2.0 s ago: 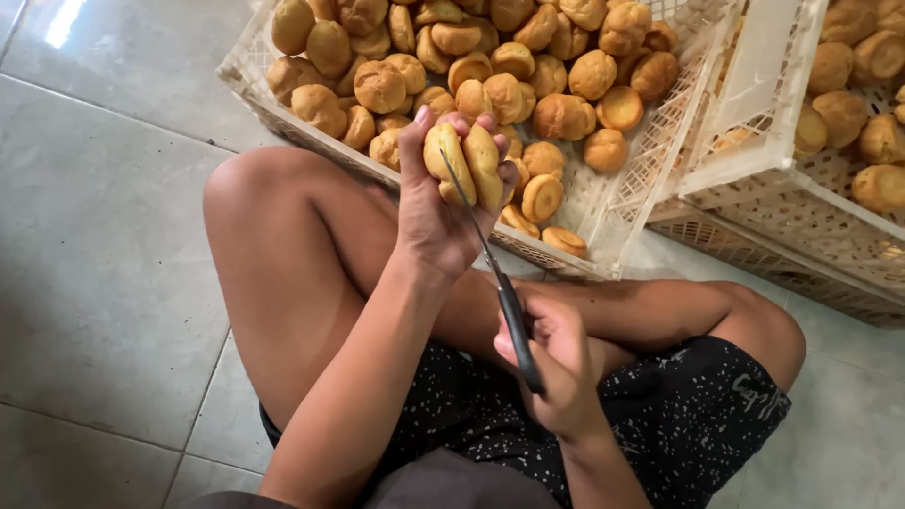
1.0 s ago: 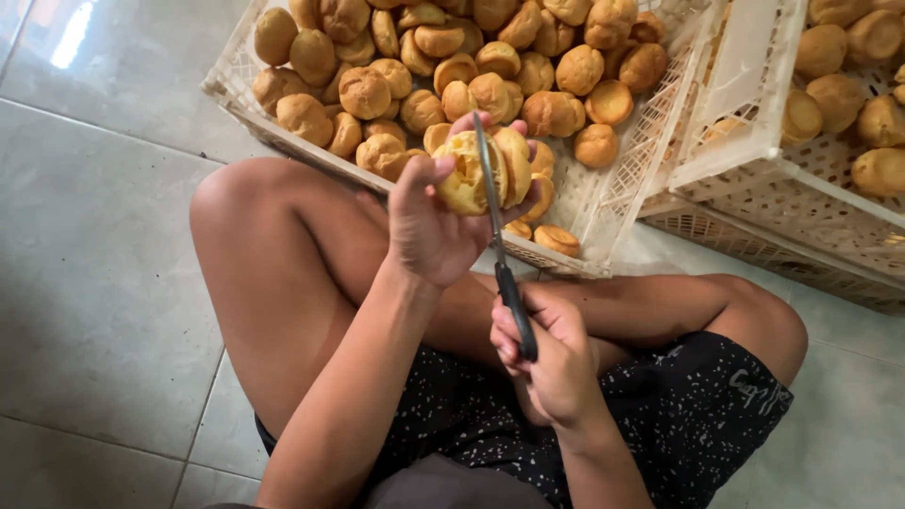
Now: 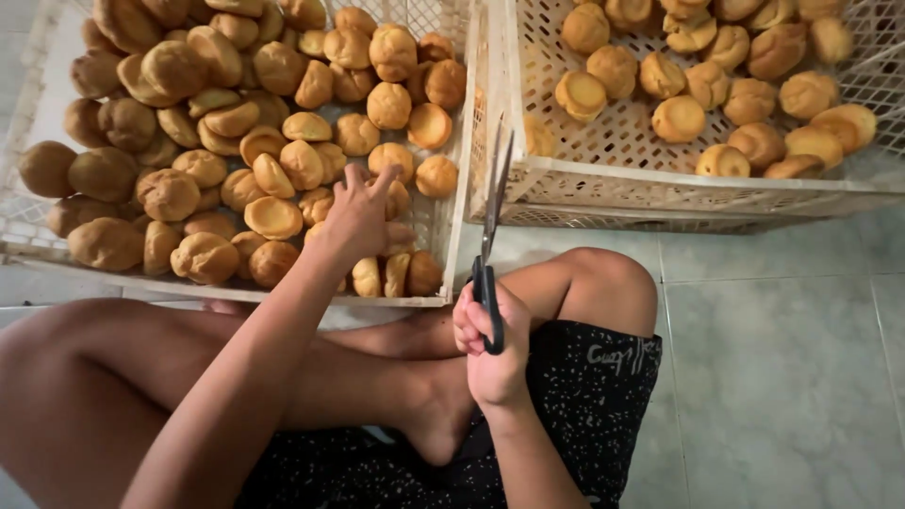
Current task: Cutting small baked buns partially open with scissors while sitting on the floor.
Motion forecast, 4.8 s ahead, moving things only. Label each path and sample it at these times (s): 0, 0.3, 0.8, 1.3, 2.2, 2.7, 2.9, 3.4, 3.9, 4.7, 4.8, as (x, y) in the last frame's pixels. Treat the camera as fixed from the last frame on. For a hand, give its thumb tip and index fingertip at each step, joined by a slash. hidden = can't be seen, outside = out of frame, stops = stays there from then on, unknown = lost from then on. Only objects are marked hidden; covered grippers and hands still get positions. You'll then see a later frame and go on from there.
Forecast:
black-handled scissors: (485, 254) (498, 260) (434, 298) (452, 265) (454, 267) (405, 374) (402, 369) (404, 361) (404, 329) stops
pair of golden buns: (392, 215) (395, 214) (359, 269) (382, 265) (388, 288) (321, 240) (313, 240) (306, 239) (334, 250) (352, 250) (350, 252)
left hand: (410, 240)/(397, 171) (418, 246)/(412, 192) (347, 254)/(321, 209) (315, 257)/(388, 236) (370, 243)/(393, 237) (275, 207)/(305, 197) (270, 206)/(291, 206) (264, 211)/(285, 208) (296, 214)/(324, 216) (317, 231)/(347, 183) (329, 234)/(349, 184)
right hand: (470, 301)/(464, 305) (482, 298)/(475, 304) (360, 324)/(402, 311) (427, 274)/(418, 308) (405, 289)/(434, 289) (416, 427)/(412, 426) (414, 415)/(411, 419) (417, 409)/(414, 414) (418, 385)/(415, 385) (433, 373)/(421, 380) (429, 378)/(419, 381)

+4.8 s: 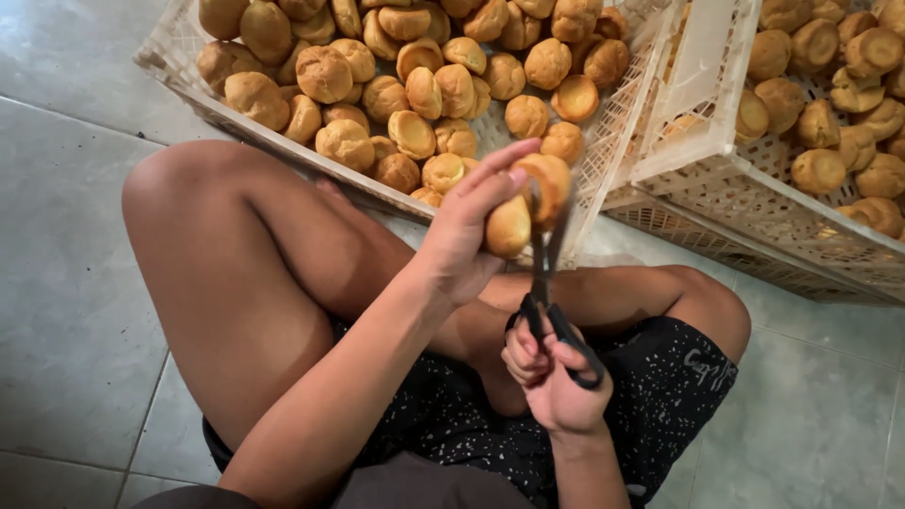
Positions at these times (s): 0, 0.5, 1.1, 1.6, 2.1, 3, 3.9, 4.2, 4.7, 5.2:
black-handled scissors: (540, 290) (529, 302) (521, 308) (499, 319) (501, 317) (491, 276) (498, 273) (537, 312) (598, 306) (556, 297)
pair of golden buns: (526, 206) (518, 210) (512, 199) (459, 156) (464, 161) (486, 177) (509, 189) (513, 111) hidden hidden
left hand: (521, 182)/(539, 141) (502, 175)/(524, 156) (492, 161)/(513, 147) (435, 119)/(451, 91) (445, 120)/(464, 100) (463, 135)/(501, 135) (474, 197)/(529, 120) (509, 100)/(497, 81) (479, 158)/(497, 96) (466, 195)/(462, 168)
right hand: (555, 349)/(533, 348) (531, 360)/(519, 358) (518, 355)/(510, 355) (504, 375)/(502, 378) (508, 369)/(506, 372) (489, 336)/(487, 337) (490, 326)/(485, 334) (535, 376)/(516, 361) (602, 371)/(562, 352) (550, 351)/(527, 341)

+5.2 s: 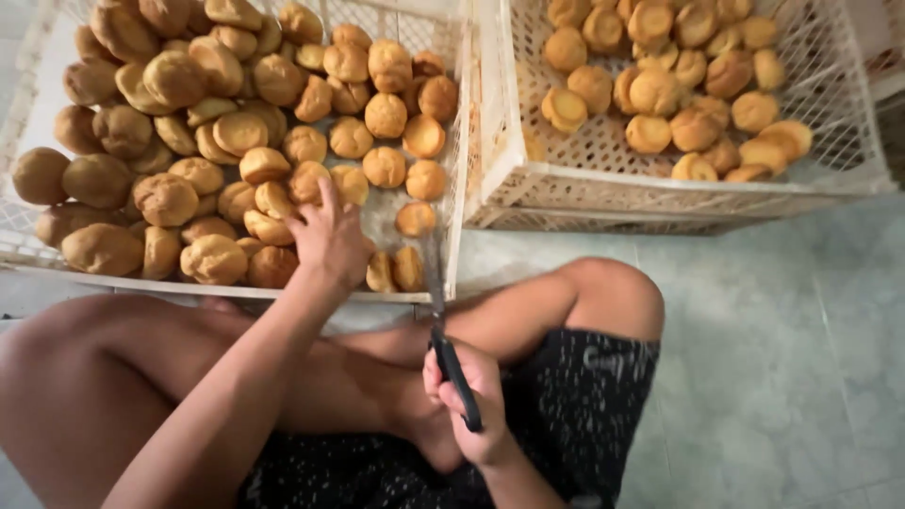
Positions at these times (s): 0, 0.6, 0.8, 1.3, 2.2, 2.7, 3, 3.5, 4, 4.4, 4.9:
black-handled scissors: (438, 325) (434, 333) (443, 309) (503, 251) (463, 312) (401, 359) (388, 366) (383, 360) (380, 349) (369, 321) (382, 336)
pair of golden buns: (365, 262) (358, 261) (353, 255) (388, 294) (276, 274) (217, 269) (183, 263) (165, 274) (174, 276) (219, 281) (188, 287)
left hand: (355, 240)/(343, 215) (362, 243)/(349, 229) (376, 247)/(359, 240) (383, 329)/(402, 233) (291, 229)/(337, 199) (254, 221)/(280, 196) (197, 210)/(244, 168) (189, 209)/(227, 198) (206, 209)/(240, 200) (249, 214)/(278, 213) (230, 210)/(264, 210)
right hand: (442, 386)/(430, 378) (434, 393)/(429, 380) (434, 368)/(431, 365) (446, 266)/(468, 271) (447, 375)/(441, 364) (412, 420)/(403, 418) (406, 423)/(398, 422) (399, 426)/(397, 427) (395, 408)/(391, 410) (383, 384)/(380, 387) (392, 392)/(391, 397)

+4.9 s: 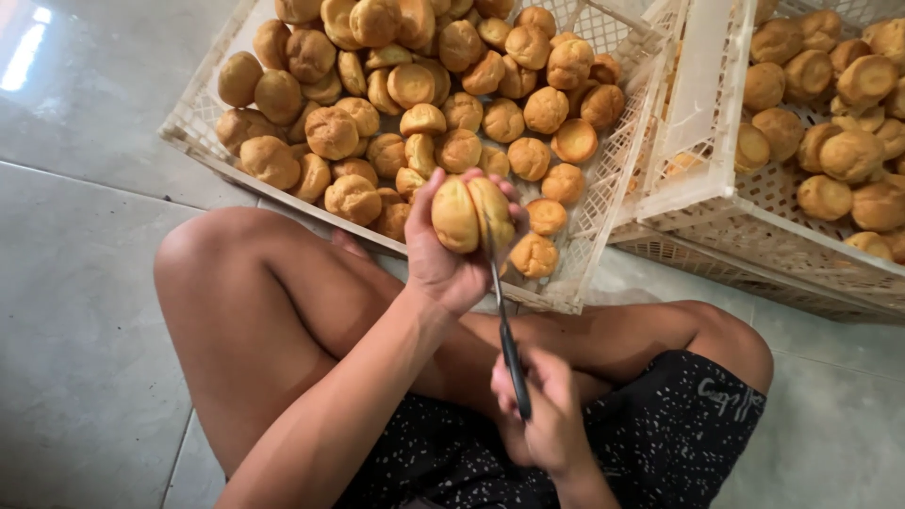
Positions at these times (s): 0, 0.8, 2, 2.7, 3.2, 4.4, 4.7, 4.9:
black-handled scissors: (503, 318) (470, 328) (464, 326) (511, 361) (499, 343) (608, 313) (576, 311) (510, 317)
pair of golden buns: (471, 215) (431, 176) (444, 195) (824, 135) hidden hidden hidden hidden
pair of golden buns: hidden hidden hidden hidden hidden (573, 168) (496, 198) (475, 212)
left hand: (438, 167)/(467, 175) (386, 133)/(406, 142) (406, 142)/(424, 155) (647, 94)/(643, 52) (567, 162)/(618, 105) (592, 174)/(600, 148) (470, 173)/(493, 149) (448, 180)/(468, 160)
right hand: (503, 370)/(496, 375) (480, 377)/(471, 381) (468, 380)/(465, 386) (507, 408)/(526, 353) (508, 403)/(511, 391) (596, 361)/(574, 357) (568, 355)/(555, 350) (515, 367)/(508, 369)

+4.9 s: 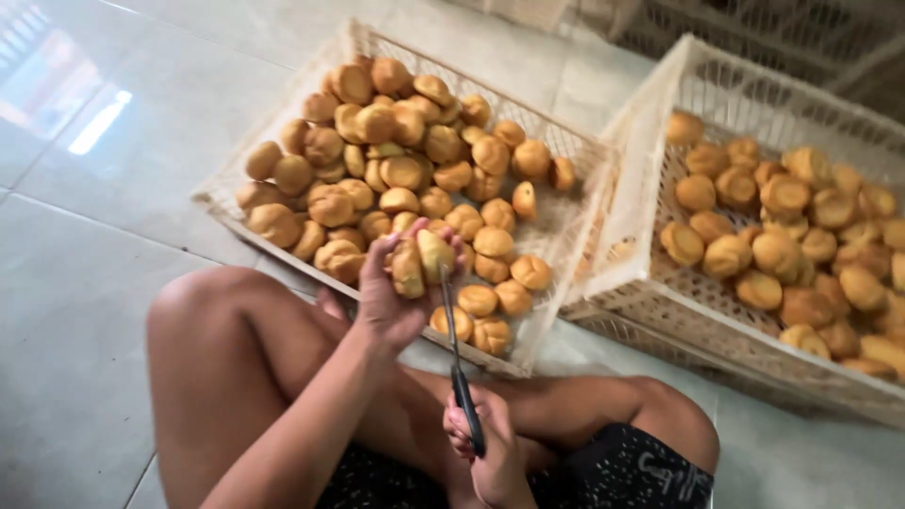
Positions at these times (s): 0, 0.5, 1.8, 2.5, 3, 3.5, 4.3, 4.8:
black-handled scissors: (457, 362) (431, 369) (441, 334) (433, 369) (437, 345) (436, 338) (523, 363) (538, 361)
pair of golden buns: (421, 263) (367, 252) (415, 272) (389, 238) (421, 262) (429, 264) (608, 180) hidden
left hand: (396, 235)/(419, 220) (341, 225)/(354, 217) (391, 245)/(407, 240) (353, 203)/(365, 214) (393, 223)/(404, 233) (398, 226)/(416, 236) (588, 157)/(595, 123) (497, 238)/(521, 212)
right hand: (459, 411)/(453, 413) (439, 411)/(436, 410) (439, 374)/(445, 386) (437, 414)/(436, 417) (437, 393)/(432, 393) (436, 384)/(430, 385) (516, 408)/(498, 403) (532, 409)/(512, 405)

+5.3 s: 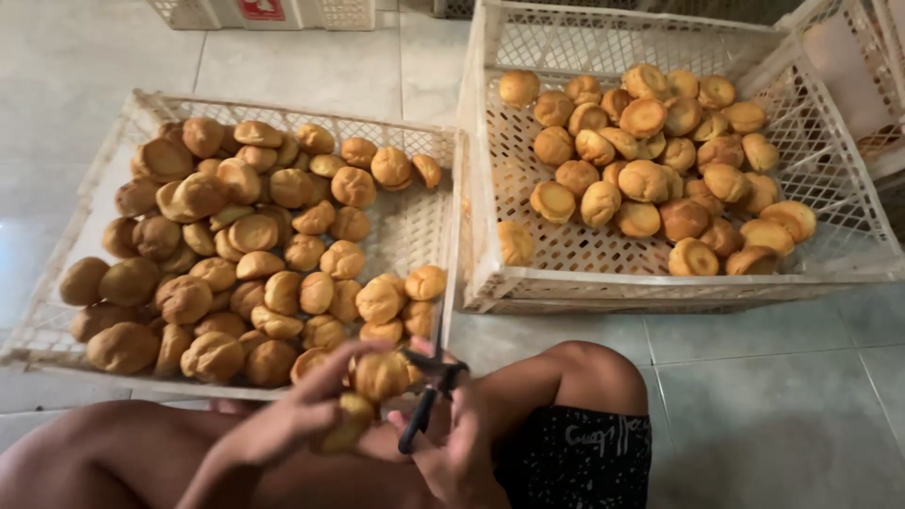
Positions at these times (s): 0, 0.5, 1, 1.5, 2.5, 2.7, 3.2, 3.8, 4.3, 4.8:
black-handled scissors: (434, 376) (457, 362) (451, 349) (456, 348) (379, 424) (375, 424) (370, 413) (352, 405) (352, 408) (339, 411)
pair of golden buns: (363, 396) (385, 390) (399, 378) (394, 370) (263, 315) (266, 316) (269, 313) (243, 320) (250, 325) (222, 336)
left hand: (338, 420)/(386, 349) (366, 366)/(394, 356) (367, 347)/(379, 320) (403, 376)/(381, 324) (211, 304)/(237, 288) (214, 304)/(241, 287) (219, 301)/(247, 286) (185, 316)/(212, 302) (192, 321)/(219, 301) (181, 343)/(195, 326)
right hand: (392, 421)/(421, 347) (412, 393)/(433, 388) (432, 375)/(427, 383) (442, 360)/(431, 378) (402, 471)/(399, 480) (393, 470)/(396, 478) (392, 454)/(393, 460) (368, 452)/(366, 458) (365, 456)/(363, 462) (368, 462)/(363, 466)

